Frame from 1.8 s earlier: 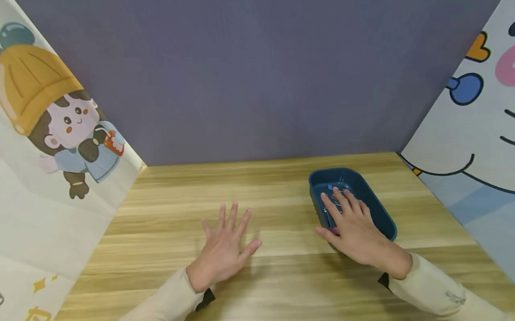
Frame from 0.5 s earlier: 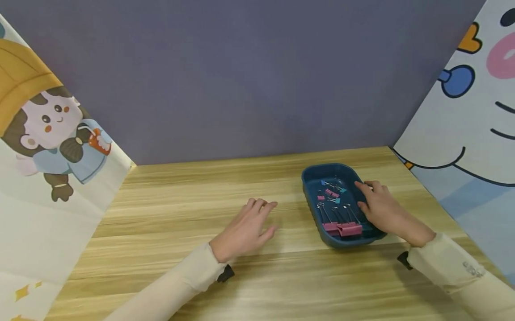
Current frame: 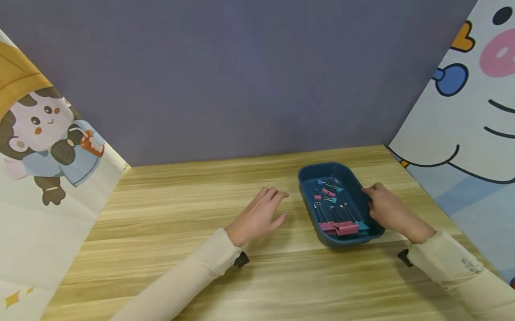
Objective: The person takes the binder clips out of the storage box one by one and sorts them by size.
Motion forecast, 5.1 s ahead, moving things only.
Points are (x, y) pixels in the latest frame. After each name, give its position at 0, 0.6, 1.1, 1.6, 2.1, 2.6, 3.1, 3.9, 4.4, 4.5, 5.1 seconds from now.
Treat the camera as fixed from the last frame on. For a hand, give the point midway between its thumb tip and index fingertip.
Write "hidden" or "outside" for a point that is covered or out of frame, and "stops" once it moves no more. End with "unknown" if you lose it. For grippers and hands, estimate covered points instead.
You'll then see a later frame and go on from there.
dark blue storage box: (340, 204) (339, 204) (332, 202) (328, 201) stops
large pink binder clip: (347, 227) (347, 227) (347, 227) (347, 227) (333, 224) (326, 205) (287, 182) (271, 192) stops
left hand: (290, 206) (319, 209) (332, 219) (329, 225) (329, 228) (325, 211) (289, 188) (272, 194) (273, 193) (273, 193) (288, 182)
right hand: (371, 199) (373, 203) (366, 201) (361, 201) (361, 201) (361, 201) (360, 199) stops

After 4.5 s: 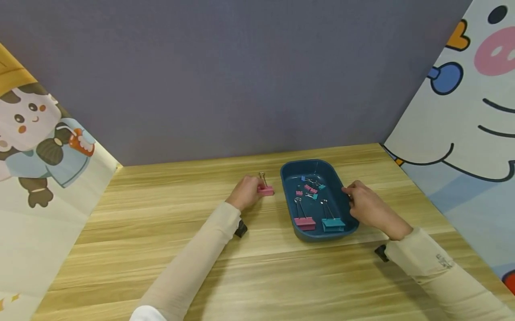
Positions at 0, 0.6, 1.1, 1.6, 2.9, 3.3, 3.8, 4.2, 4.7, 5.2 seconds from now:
large teal binder clip: (333, 223) (333, 223) (333, 223) (333, 223) (347, 221) (343, 215) (331, 202) (296, 190) (250, 191) (250, 192)
left hand: (268, 193) (283, 182) (311, 194) (336, 210) (335, 223) (333, 215) (321, 203) (287, 191) (245, 193) (246, 195)

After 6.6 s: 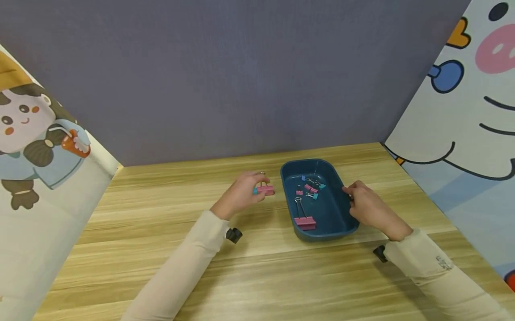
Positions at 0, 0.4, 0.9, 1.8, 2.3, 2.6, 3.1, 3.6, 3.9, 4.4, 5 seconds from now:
large pink binder clip: (305, 222) (305, 222) (305, 222) (310, 223) (310, 223) (313, 220) (310, 200) (289, 191) (267, 186) (235, 188) (232, 193)
left hand: (271, 189) (284, 195) (302, 210) (310, 225) (309, 224) (312, 224) (309, 207) (288, 196) (265, 190) (236, 195) (230, 198)

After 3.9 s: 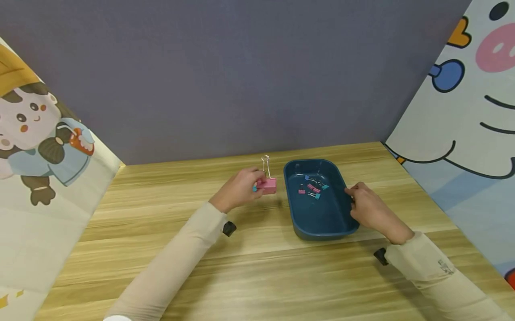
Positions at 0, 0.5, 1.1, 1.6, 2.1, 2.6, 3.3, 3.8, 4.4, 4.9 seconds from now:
large pink binder clip: (267, 185) (236, 186) (234, 191) (235, 191) stops
left hand: (266, 189) (237, 193) (231, 197) (232, 196) (241, 184) (276, 175) (308, 192) (306, 193) (307, 190) (307, 189)

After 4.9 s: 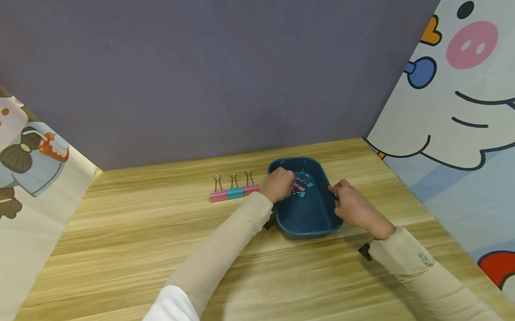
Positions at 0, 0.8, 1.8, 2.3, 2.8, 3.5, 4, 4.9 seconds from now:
small pink binder clip: hidden (259, 174) (258, 205) stops
left hand: (292, 188) (267, 177) (262, 210) (262, 210) (266, 190) (297, 181) (305, 177) (303, 180)

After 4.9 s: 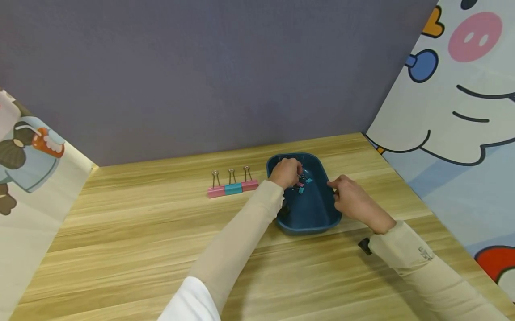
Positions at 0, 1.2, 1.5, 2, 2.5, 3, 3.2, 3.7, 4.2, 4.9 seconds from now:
small pink binder clip: (299, 184) hidden hidden hidden (301, 166) (280, 173) (269, 179) (248, 195) (250, 204) (251, 205)
left hand: (302, 176) (301, 182) (303, 182) (308, 173) (303, 166) (284, 175) (272, 181) (255, 201) (254, 209) (255, 207)

